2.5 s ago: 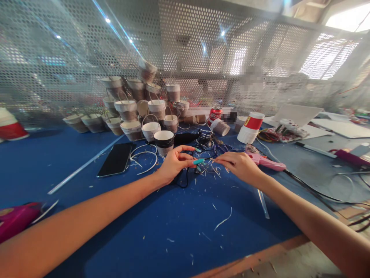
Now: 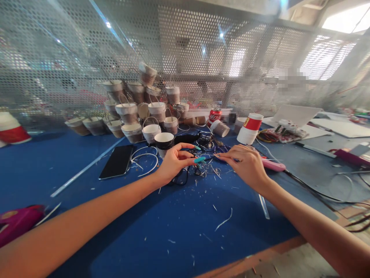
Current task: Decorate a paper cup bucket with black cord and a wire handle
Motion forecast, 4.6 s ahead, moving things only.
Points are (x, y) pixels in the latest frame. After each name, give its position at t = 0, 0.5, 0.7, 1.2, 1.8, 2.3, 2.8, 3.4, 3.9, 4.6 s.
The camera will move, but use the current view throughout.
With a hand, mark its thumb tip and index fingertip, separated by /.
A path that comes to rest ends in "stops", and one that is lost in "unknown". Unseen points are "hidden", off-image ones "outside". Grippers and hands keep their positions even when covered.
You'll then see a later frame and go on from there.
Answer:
right hand: (221, 155)/(217, 157) (221, 156)/(218, 158) (220, 156)/(218, 159) (220, 156)/(218, 159) (219, 157)/(220, 161) (219, 156)/(222, 163) (220, 155)/(224, 163) (218, 155)/(225, 164) (215, 156)/(216, 159) (217, 156)/(226, 165)

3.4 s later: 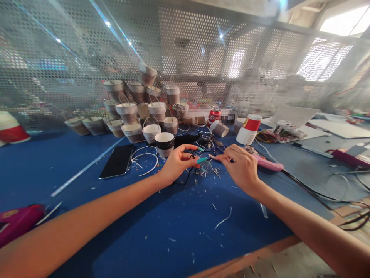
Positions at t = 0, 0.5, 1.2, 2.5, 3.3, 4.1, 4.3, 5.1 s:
black cord: (197, 159) (197, 158) (197, 159) (189, 155) stops
left hand: (201, 160)/(197, 150) (200, 158)/(195, 149) (202, 159)/(198, 151) (186, 147)/(180, 140) (187, 143)/(179, 138) (186, 146)/(179, 140) stops
right hand: (218, 155)/(224, 164) (215, 156)/(216, 159) (216, 156)/(225, 165) (209, 148)/(210, 153) (209, 150)/(208, 152) (212, 147)/(215, 151) (213, 148)/(211, 149) (215, 144)/(210, 144)

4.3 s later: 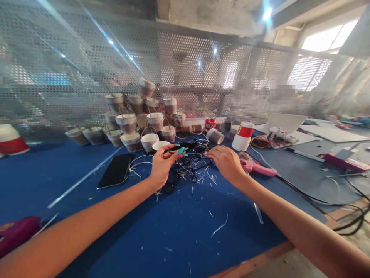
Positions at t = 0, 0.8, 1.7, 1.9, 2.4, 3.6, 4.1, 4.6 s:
right hand: (209, 155)/(207, 156) (210, 152)/(206, 152) (212, 153)/(208, 156) (215, 154)/(211, 158) (215, 154)/(218, 161) (213, 156)/(211, 161) stops

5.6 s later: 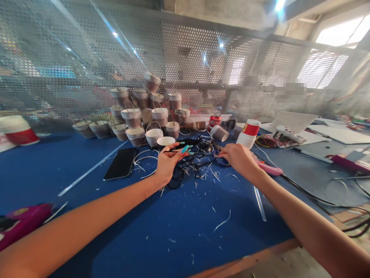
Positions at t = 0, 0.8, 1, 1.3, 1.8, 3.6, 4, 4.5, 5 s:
black cord: (190, 164) (189, 164) (189, 164) (190, 164) (189, 165) (182, 168) stops
left hand: (185, 150)/(179, 144) (184, 148)/(180, 145) (186, 150)/(182, 144) (187, 149)/(181, 145) (188, 152)/(185, 146) (175, 155)/(171, 151) stops
right hand: (220, 154)/(221, 157) (215, 156)/(210, 154) (218, 155)/(214, 158) (219, 154)/(218, 157) (213, 155)/(212, 159) (203, 157)/(203, 160) stops

